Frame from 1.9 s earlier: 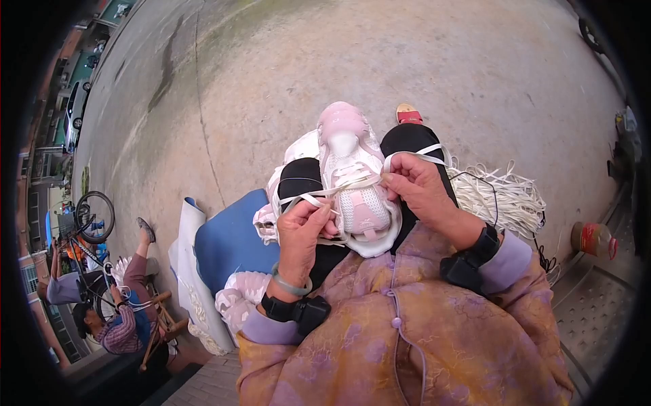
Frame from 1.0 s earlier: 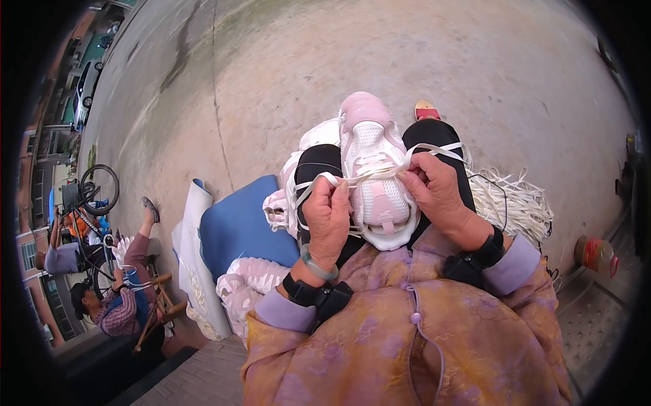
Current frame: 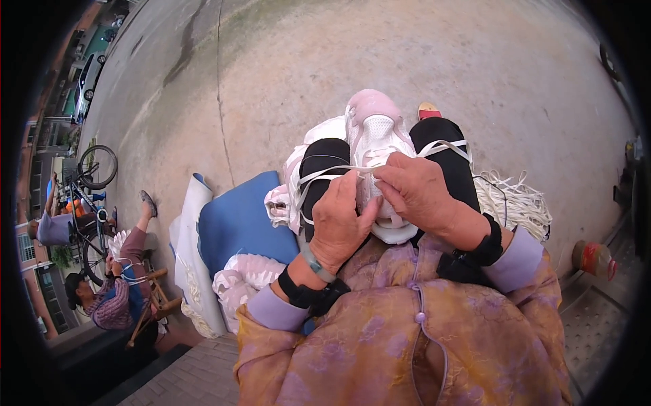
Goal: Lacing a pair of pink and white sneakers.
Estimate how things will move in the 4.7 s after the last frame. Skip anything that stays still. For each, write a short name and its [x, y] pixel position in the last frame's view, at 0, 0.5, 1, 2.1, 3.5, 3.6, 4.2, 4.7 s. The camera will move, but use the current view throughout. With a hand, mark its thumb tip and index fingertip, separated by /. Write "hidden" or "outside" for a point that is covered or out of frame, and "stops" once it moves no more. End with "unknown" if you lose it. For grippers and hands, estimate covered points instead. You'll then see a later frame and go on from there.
pink and white sneaker: [381, 164] [382, 169] [380, 175] [381, 176] stops
white shoelace: [372, 167] [378, 166] [385, 177] [382, 181] [384, 181] [386, 180] [402, 171] [408, 168]
left hand: [375, 199]/[360, 168] [368, 194]/[365, 175] [366, 197]/[353, 184] [309, 180]/[314, 167] [363, 198]/[359, 185] [368, 196]/[365, 183] [393, 186]/[395, 179] [402, 185]/[405, 179]
right hand: [383, 184]/[380, 176] [376, 197]/[376, 189] [515, 221]/[518, 219] [429, 207]/[424, 194] [477, 246]/[484, 226] [470, 240]/[479, 217] [414, 208]/[415, 176] [419, 204]/[415, 175]

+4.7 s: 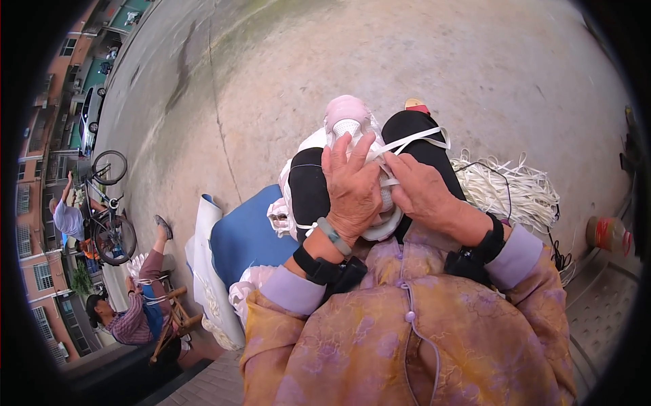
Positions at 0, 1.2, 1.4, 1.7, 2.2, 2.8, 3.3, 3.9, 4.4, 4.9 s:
white shoelace: [378, 154] [361, 170] [361, 170] [361, 168] [362, 168] [356, 176] [339, 182] [348, 182] [358, 175] [370, 172]
left hand: [375, 171]/[377, 165] [358, 220]/[342, 189] [357, 219]/[344, 186] [358, 212]/[346, 181] [354, 207]/[342, 183] [313, 237]/[314, 240] [327, 220]/[335, 209] [305, 208]/[314, 196] [327, 203]/[326, 191] [416, 207]/[426, 186]
right hand: [396, 187]/[386, 159] [380, 161]/[386, 160] [377, 160]/[379, 164] [373, 155]/[382, 163] [370, 183]/[376, 158] [372, 189]/[370, 162] [339, 164]/[338, 172] [335, 158]/[345, 185] [472, 40]/[432, 43] unknown

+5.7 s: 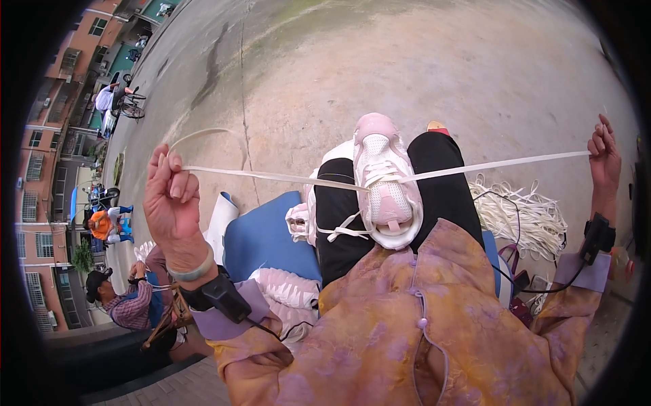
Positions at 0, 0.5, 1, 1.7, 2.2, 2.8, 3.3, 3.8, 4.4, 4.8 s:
white shoelace: [387, 179] [386, 180] [375, 186] [392, 178] [392, 176] [392, 175] [391, 174] [390, 175] [389, 183] [393, 181]
left hand: [165, 160]/[167, 143] [141, 200]/[139, 199] [172, 193]/[174, 186] [380, 201]/[379, 196] [379, 202]/[376, 199] [386, 197]/[386, 190] [385, 198]/[386, 191] [382, 197]/[381, 190] [350, 198]/[349, 192] [368, 190]/[370, 181]

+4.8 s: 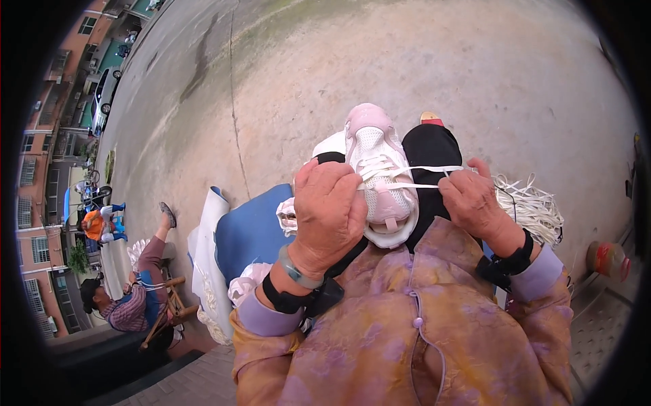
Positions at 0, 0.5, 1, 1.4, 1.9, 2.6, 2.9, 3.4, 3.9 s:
left hand: [355, 190]/[357, 180] [342, 190]/[344, 182] [367, 209]/[369, 193] [371, 208]/[375, 196] [370, 203]/[373, 192] [365, 209]/[369, 188] [364, 209]/[367, 186] [363, 198]/[368, 184] [350, 190]/[347, 190]
right hand: [450, 190]/[450, 190] [503, 178]/[502, 171] [412, 189]/[409, 181] [402, 203]/[401, 192] [402, 200]/[400, 188] [395, 193]/[394, 187] [388, 193]/[389, 190] [395, 191]/[392, 183] [411, 197]/[405, 189]

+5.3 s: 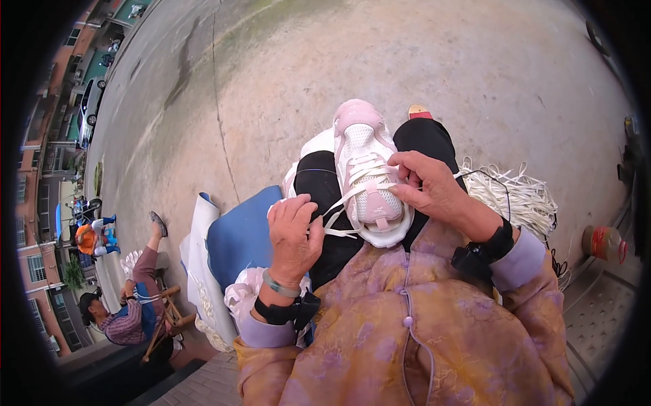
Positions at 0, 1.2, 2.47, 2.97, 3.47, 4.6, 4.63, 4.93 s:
left hand: [317, 221]/[315, 211] [351, 200]/[345, 186] [207, 250]/[207, 250] [317, 217]/[326, 226] [331, 178]/[339, 188] [342, 195]/[345, 199] stops
right hand: [397, 190]/[393, 173] [403, 191]/[407, 184] [564, 151]/[563, 145] [443, 195]/[440, 208] [405, 169]/[399, 168] [403, 184]/[402, 178] stops

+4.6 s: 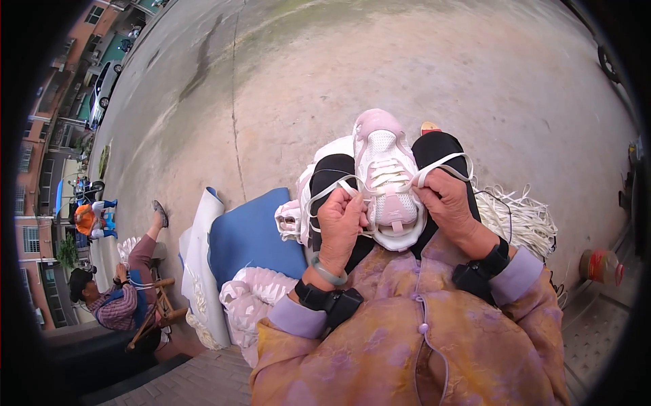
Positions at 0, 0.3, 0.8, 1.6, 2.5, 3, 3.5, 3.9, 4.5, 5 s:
white shoelace: [389, 180] [390, 180] [391, 181] [390, 179] [392, 186] [392, 186] [389, 186] [391, 186] [392, 185] [408, 180]
left hand: [360, 195]/[362, 200] [362, 192]/[362, 198] [377, 210]/[361, 192] [377, 207]/[365, 186] [357, 197]/[353, 183] [354, 204]/[354, 178] [357, 189]/[360, 178] [354, 181]/[355, 173] [358, 175]/[367, 193] [402, 196]/[401, 188]
right hand: [419, 191]/[418, 185] [418, 189]/[419, 183] [413, 212]/[421, 181] [419, 197]/[420, 179] [484, 217]/[487, 217] [476, 219]/[476, 208] [438, 223]/[431, 200] [431, 217]/[429, 201] [488, 207]/[488, 211] [419, 208]/[424, 185]

